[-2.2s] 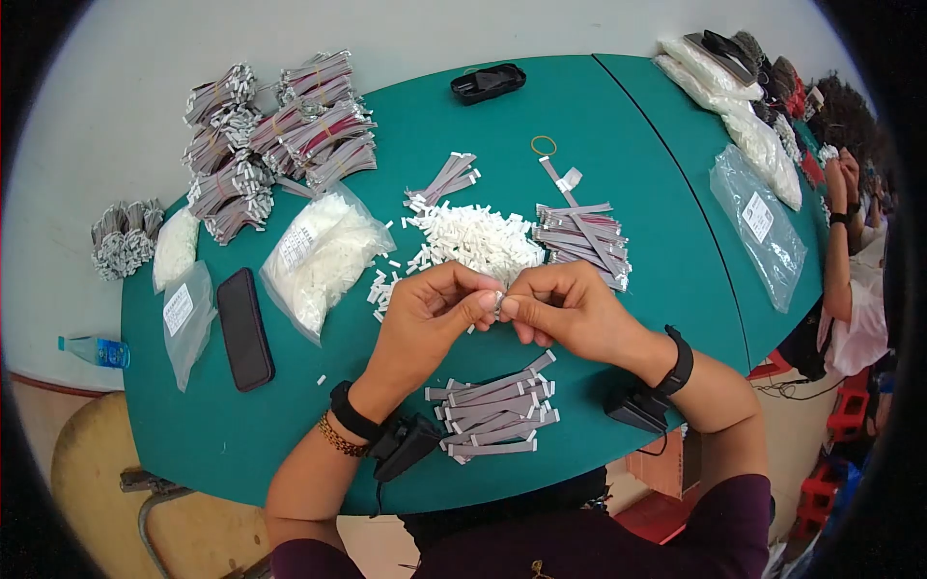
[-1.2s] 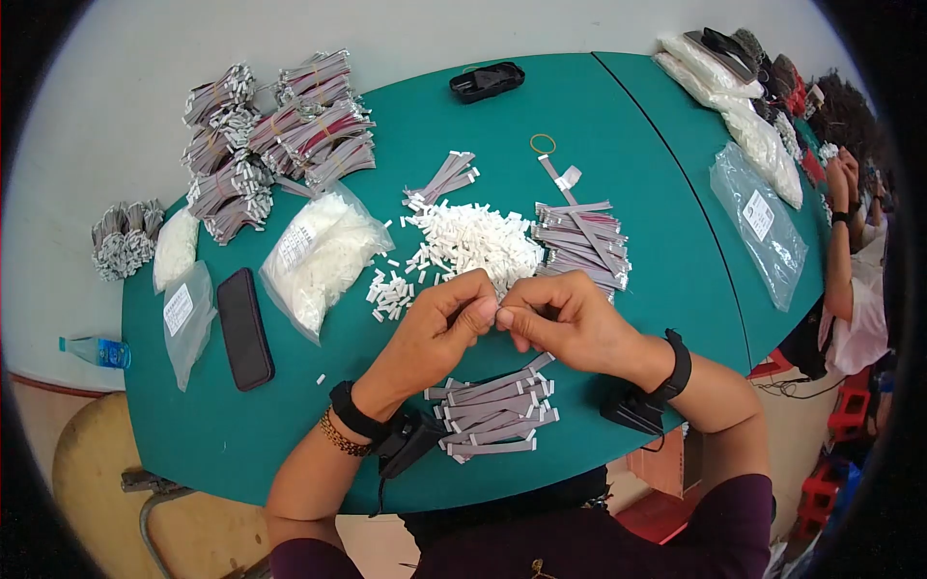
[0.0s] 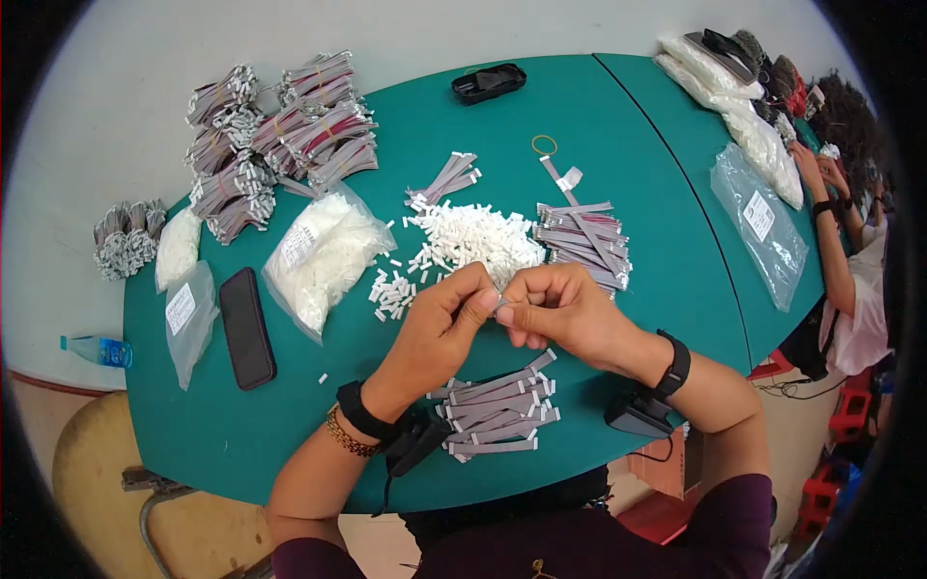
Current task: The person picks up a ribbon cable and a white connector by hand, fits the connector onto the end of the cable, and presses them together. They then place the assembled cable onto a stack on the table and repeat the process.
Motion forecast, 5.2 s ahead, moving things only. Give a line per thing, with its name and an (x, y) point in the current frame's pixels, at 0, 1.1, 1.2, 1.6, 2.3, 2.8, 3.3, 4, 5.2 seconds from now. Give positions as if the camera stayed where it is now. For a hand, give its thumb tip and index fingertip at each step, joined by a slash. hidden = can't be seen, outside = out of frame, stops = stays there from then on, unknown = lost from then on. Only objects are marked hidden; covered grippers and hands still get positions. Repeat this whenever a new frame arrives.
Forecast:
grey ribbon cable: (503, 300) (493, 297) (494, 304) (493, 302) (499, 299) (497, 298) (504, 262) (517, 303) (499, 305)
small white connector: (500, 298) hidden hidden hidden hidden (489, 292) (506, 315) (528, 346) hidden
left hand: (495, 295)/(483, 315) (486, 287)/(484, 311) (489, 289)/(487, 313) (490, 286)/(485, 313) (490, 288)/(481, 316) (489, 281)/(485, 308) (478, 280)/(468, 290) (491, 286)/(490, 269) (489, 292)/(492, 285)
right hand: (502, 314)/(513, 327) (511, 311)/(510, 294) (510, 313)/(507, 296) (512, 313)/(509, 296) (501, 309)/(508, 329) (503, 308)/(517, 330) (536, 243)/(535, 251) (513, 285)/(502, 307) (503, 303)/(500, 321)

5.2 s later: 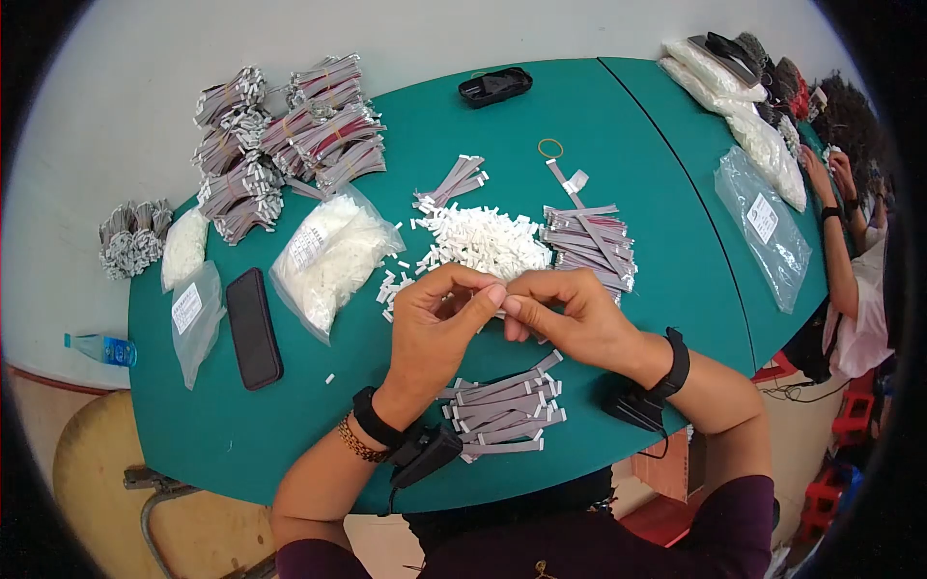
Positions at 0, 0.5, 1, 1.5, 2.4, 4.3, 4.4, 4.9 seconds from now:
grey ribbon cable: (507, 305) (505, 299) (518, 279) (518, 276) (513, 292) (508, 303) stops
left hand: (497, 293)/(500, 286) (491, 291)/(490, 294) (487, 316)/(492, 294) (492, 311)/(489, 301) (482, 289)/(495, 277) unknown
right hand: (511, 303)/(508, 321) (512, 299)/(504, 313) (524, 275)/(516, 289) (524, 276)/(517, 292) (520, 292)/(517, 308) (517, 305)/(513, 320) stops

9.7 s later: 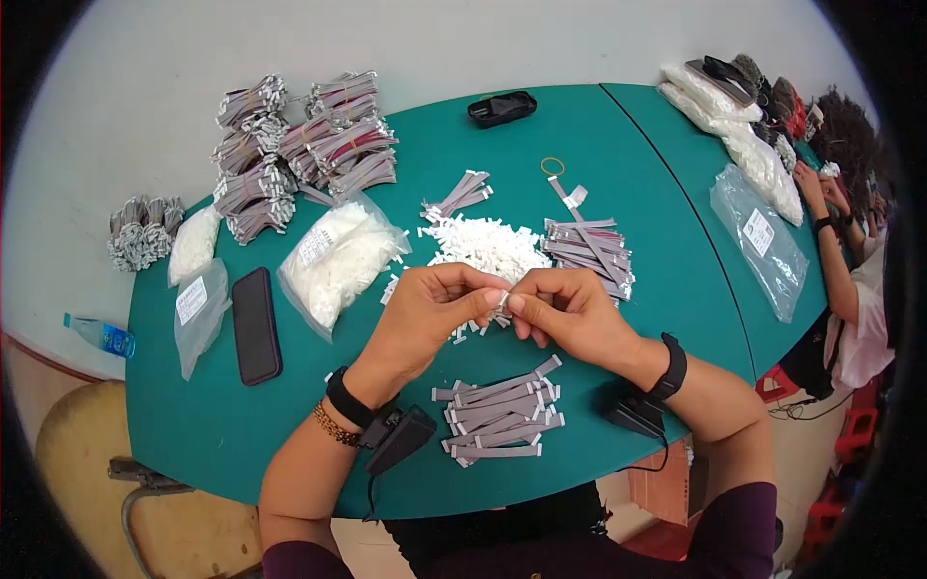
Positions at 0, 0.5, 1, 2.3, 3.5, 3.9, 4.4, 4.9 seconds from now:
grey ribbon cable: (508, 303) (510, 304) (510, 303) (508, 310) (524, 322) (499, 398) stops
left hand: (499, 295)/(507, 289) (502, 300)/(507, 290) (499, 291)/(508, 285) (492, 287)/(505, 285) (480, 285)/(478, 302) (466, 284)/(465, 289) (468, 334)/(466, 323) (455, 344)/(453, 333)
right hand: (513, 301)/(517, 323) (517, 303)/(521, 327) (514, 298)/(518, 321) (511, 298)/(513, 322) (518, 315)/(526, 336) (508, 402)/(512, 388) (517, 333)/(520, 331) (585, 238)/(599, 234)

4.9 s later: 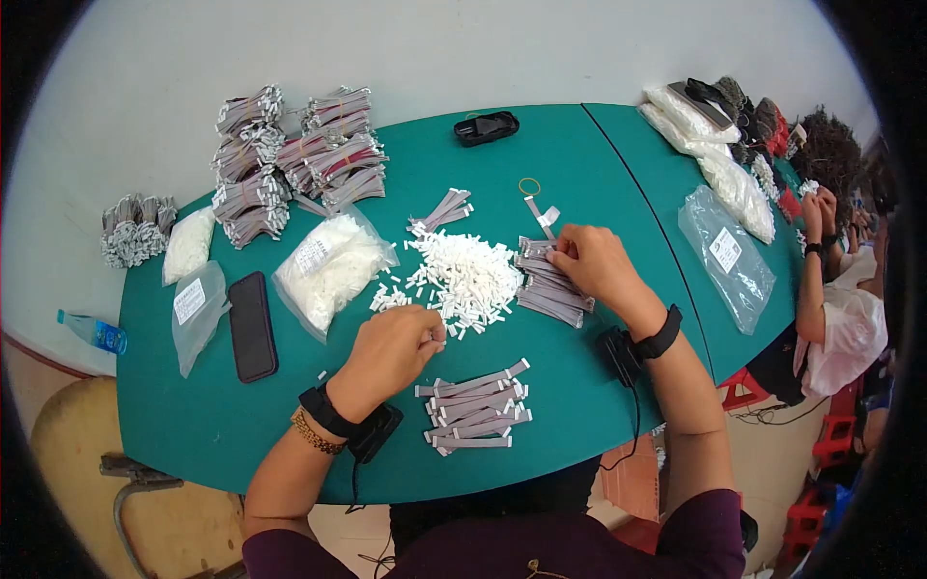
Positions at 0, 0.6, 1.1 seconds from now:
grey ribbon cable: (550, 256) (548, 249) (478, 278)
left hand: (437, 347)/(435, 338) (457, 316)/(454, 311) (450, 295)/(458, 287)
right hand: (555, 256)/(568, 253) (555, 250)/(563, 247) (481, 289)/(469, 276)

